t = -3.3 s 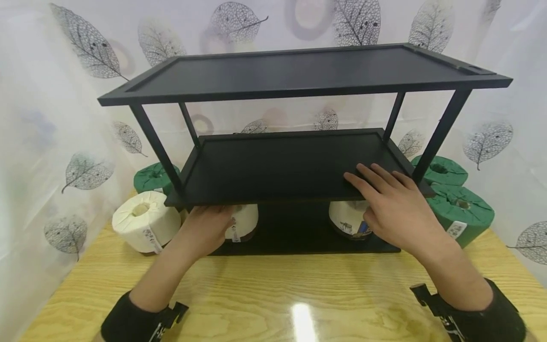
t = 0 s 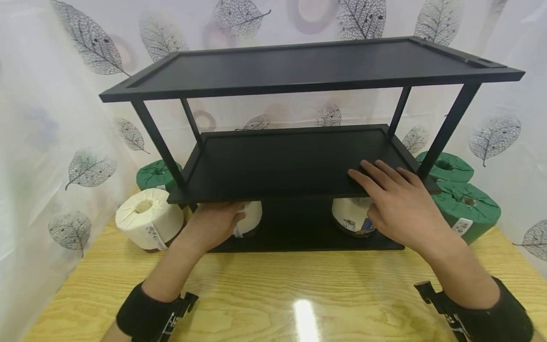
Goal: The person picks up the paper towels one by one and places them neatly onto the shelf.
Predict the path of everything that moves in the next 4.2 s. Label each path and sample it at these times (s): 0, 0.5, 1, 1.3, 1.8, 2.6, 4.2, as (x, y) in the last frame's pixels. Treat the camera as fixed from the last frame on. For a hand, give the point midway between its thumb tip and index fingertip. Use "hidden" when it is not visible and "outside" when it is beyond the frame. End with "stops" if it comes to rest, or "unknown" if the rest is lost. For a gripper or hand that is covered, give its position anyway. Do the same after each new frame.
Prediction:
left hand: (244, 209) (240, 208) (236, 207) (235, 204) (233, 206) (239, 203) (236, 206)

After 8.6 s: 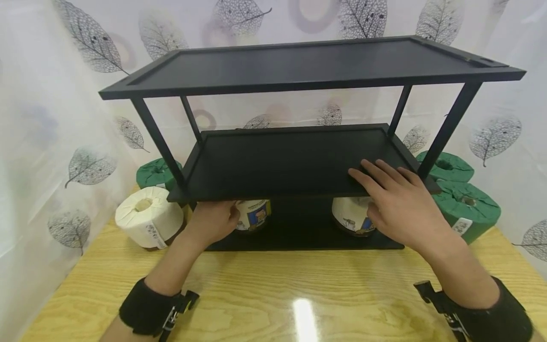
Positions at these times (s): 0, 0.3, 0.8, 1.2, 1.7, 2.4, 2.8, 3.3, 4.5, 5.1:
left hand: (234, 206) (232, 204) (233, 205) (243, 207) (244, 204) (241, 200) (248, 213) (190, 202) (163, 203) (157, 201)

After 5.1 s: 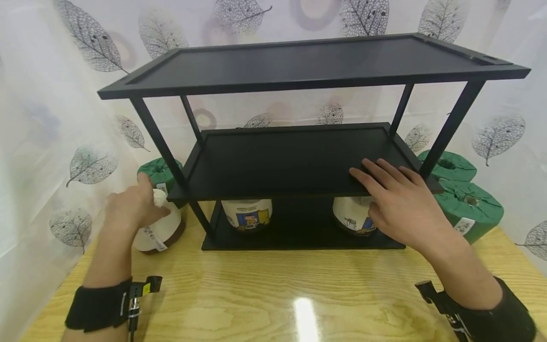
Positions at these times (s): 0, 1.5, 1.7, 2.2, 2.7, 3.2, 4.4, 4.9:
white wrapped paper roll: (151, 222) (165, 258) (171, 261) (210, 266) (254, 255) (281, 242) (284, 240) (290, 228)
left hand: (157, 200) (176, 241) (182, 246) (220, 257) (263, 253) (287, 254) (271, 244) (281, 219)

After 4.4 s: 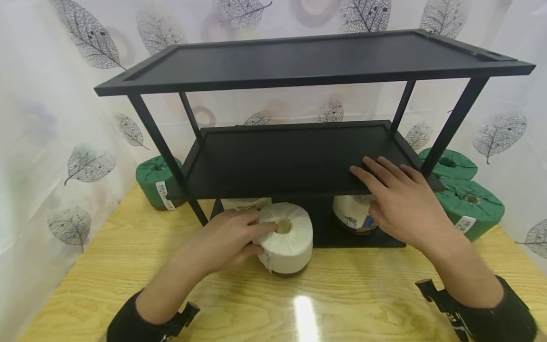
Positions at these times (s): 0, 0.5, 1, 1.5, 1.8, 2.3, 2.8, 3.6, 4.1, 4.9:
white wrapped paper roll: (284, 238) (290, 227) (297, 219) (303, 212) stops
left hand: (271, 242) (281, 218) (291, 209) (303, 198) (312, 201) stops

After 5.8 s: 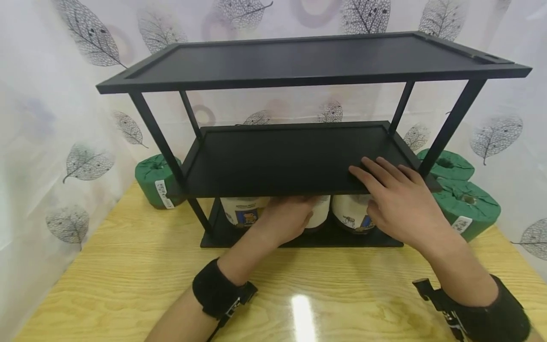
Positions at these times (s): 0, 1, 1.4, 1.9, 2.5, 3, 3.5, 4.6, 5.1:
left hand: (319, 203) (315, 206) (313, 203) (307, 203) (318, 200) (316, 200) (314, 202) (306, 200) (302, 200)

